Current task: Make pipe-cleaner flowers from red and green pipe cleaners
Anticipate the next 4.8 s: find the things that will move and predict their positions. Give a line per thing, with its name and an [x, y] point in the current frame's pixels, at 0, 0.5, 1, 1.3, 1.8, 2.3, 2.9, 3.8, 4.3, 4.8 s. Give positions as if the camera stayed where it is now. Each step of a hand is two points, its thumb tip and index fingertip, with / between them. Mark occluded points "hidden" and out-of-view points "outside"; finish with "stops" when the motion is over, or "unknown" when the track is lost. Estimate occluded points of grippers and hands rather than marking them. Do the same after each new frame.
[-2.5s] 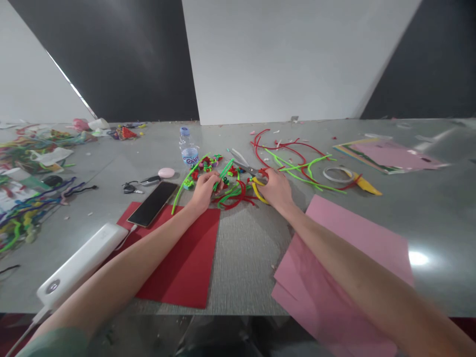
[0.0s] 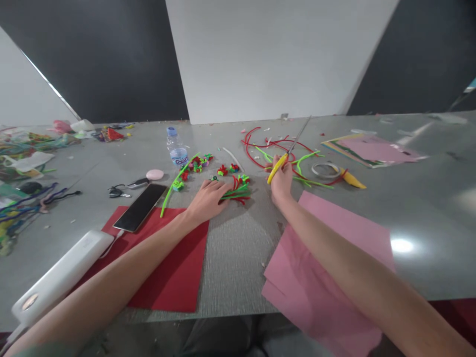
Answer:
yellow and red handled scissors: [287, 155] [285, 155] [260, 159] [267, 157] [287, 155] [287, 155] [286, 154] [292, 154] [294, 152] [275, 152]
left hand: [226, 199]/[233, 193] [218, 194]/[232, 183] [225, 199]/[231, 173] [230, 199]/[232, 182] [227, 194]/[228, 197] [223, 193]/[226, 196] [220, 193]/[228, 188] [223, 190]/[225, 192] stops
right hand: [277, 155]/[275, 161] [277, 153]/[275, 164] [250, 166]/[255, 168] [256, 161]/[261, 168] [279, 154]/[275, 160] [279, 153]/[277, 163] [278, 153]/[275, 161] [279, 154]/[280, 163] [281, 155]/[280, 155] [265, 158]/[271, 162]

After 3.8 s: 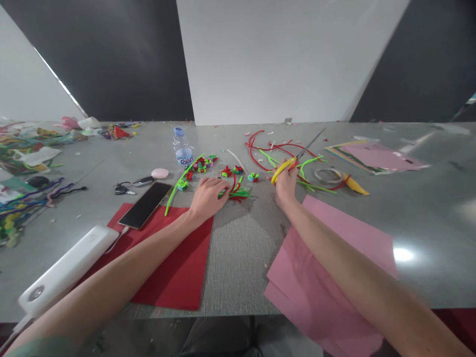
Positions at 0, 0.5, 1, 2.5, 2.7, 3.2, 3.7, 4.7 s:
yellow and red handled scissors: [296, 158] [298, 156] [279, 155] [260, 167] [259, 172] [259, 181] stops
bunch of short green pipe cleaners: [239, 192] [239, 192] [239, 192] [239, 192] [239, 192] [227, 194] [222, 198] [229, 198]
short green pipe cleaner: hidden hidden hidden hidden hidden [222, 169] [192, 165] [239, 168]
left hand: [227, 190]/[229, 193] [226, 190]/[229, 193] [227, 190]/[229, 193] [225, 193]/[229, 195] [225, 189]/[229, 190] [220, 179]/[221, 177] [197, 168]/[193, 162] [224, 177]/[223, 179]
right hand: [283, 157]/[284, 166] [285, 158]/[284, 158] [269, 161]/[274, 165] [262, 174]/[267, 171] [265, 173]/[268, 167] [233, 186]/[234, 181] [229, 195]/[227, 196] [252, 175]/[253, 174]

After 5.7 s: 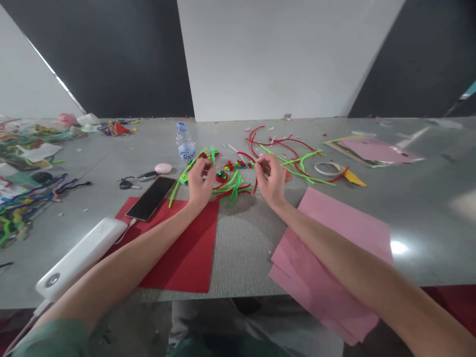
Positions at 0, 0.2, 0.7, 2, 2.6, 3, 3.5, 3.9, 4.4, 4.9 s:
short green pipe cleaner: [212, 156] [229, 169] [231, 174] [238, 174] [237, 174] [237, 177] [239, 175] [240, 174] [240, 176] [236, 182]
short red pipe cleaner: [256, 181] [241, 163] [229, 175] [240, 200] [239, 199] [228, 205] [233, 181] [238, 178] stops
left hand: [215, 166]/[213, 172] [231, 175]/[227, 180] [235, 180]/[228, 179] [238, 183]/[236, 190] [240, 184]/[238, 192] [242, 187]/[233, 197] [241, 182]/[239, 187] [239, 180]/[234, 186] [235, 182]/[240, 182] [228, 181]/[231, 190]
right hand: [257, 165]/[257, 166] [252, 168]/[252, 172] [241, 181]/[241, 184] [239, 173]/[240, 178] [238, 175]/[241, 175] [235, 180]/[235, 179] [245, 170]/[241, 172] [247, 167]/[246, 171] [247, 173]/[245, 173] [248, 174]/[246, 175]

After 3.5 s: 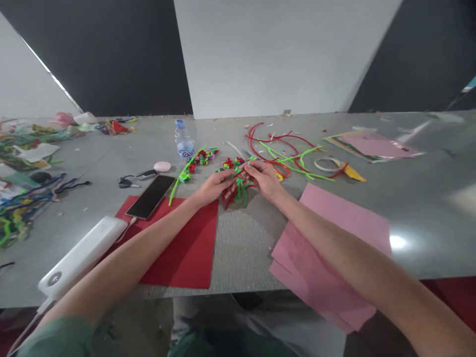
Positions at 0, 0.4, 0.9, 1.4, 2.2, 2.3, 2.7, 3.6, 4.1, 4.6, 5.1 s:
short red pipe cleaner: [233, 178] [238, 175] [239, 177] [240, 176] [253, 175] [239, 177] [246, 174] [244, 176] [247, 173] [250, 171] [254, 173]
left hand: [240, 179]/[238, 185] [238, 177]/[233, 184] [235, 179]/[240, 179] [228, 178]/[230, 187] [234, 183]/[236, 170] [232, 183]/[233, 169] [234, 180]/[238, 180] [236, 177]/[238, 177] [235, 177]/[239, 175] [235, 175]/[239, 176] [235, 176]/[236, 181]
right hand: [244, 167]/[241, 169] [247, 164]/[245, 168] [246, 170]/[244, 170] [247, 171]/[246, 172] [247, 178]/[249, 179] [248, 176]/[249, 176] [249, 175]/[250, 176] [245, 173]/[244, 173] [241, 174]/[244, 173] stops

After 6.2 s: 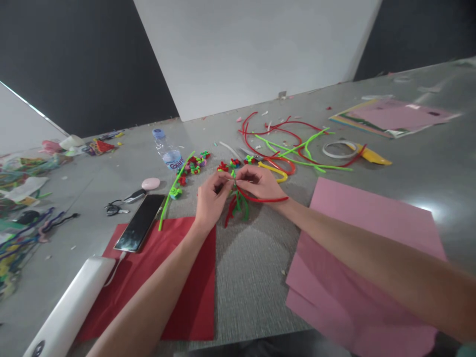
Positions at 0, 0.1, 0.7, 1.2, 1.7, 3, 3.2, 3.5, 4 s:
short red pipe cleaner: [261, 200] [261, 195] [257, 210] [247, 213] [247, 211] [218, 210] [213, 210] [209, 206] [216, 172]
right hand: [234, 182]/[238, 182] [234, 182]/[237, 182] [237, 184]/[234, 182] [238, 180]/[239, 181] [235, 176]/[239, 180] [230, 187]/[230, 186] [231, 187]/[228, 187] [229, 188]/[227, 188] [230, 188]/[232, 190]

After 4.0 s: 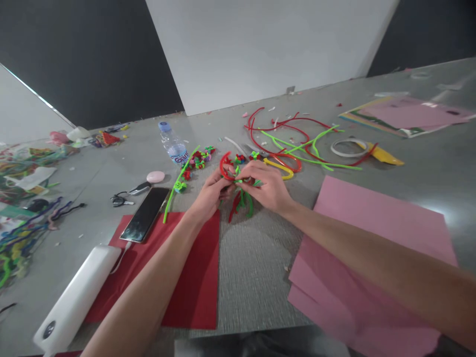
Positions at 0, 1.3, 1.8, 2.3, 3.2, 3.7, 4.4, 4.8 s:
short red pipe cleaner: [222, 167] [233, 209] [235, 206] [235, 206] [231, 208] [233, 209] [223, 206] [225, 206]
right hand: [236, 183]/[237, 185] [241, 180]/[252, 185] [242, 178]/[246, 180] [244, 181]/[246, 180] [244, 182]/[237, 179] [238, 180]/[232, 182] stops

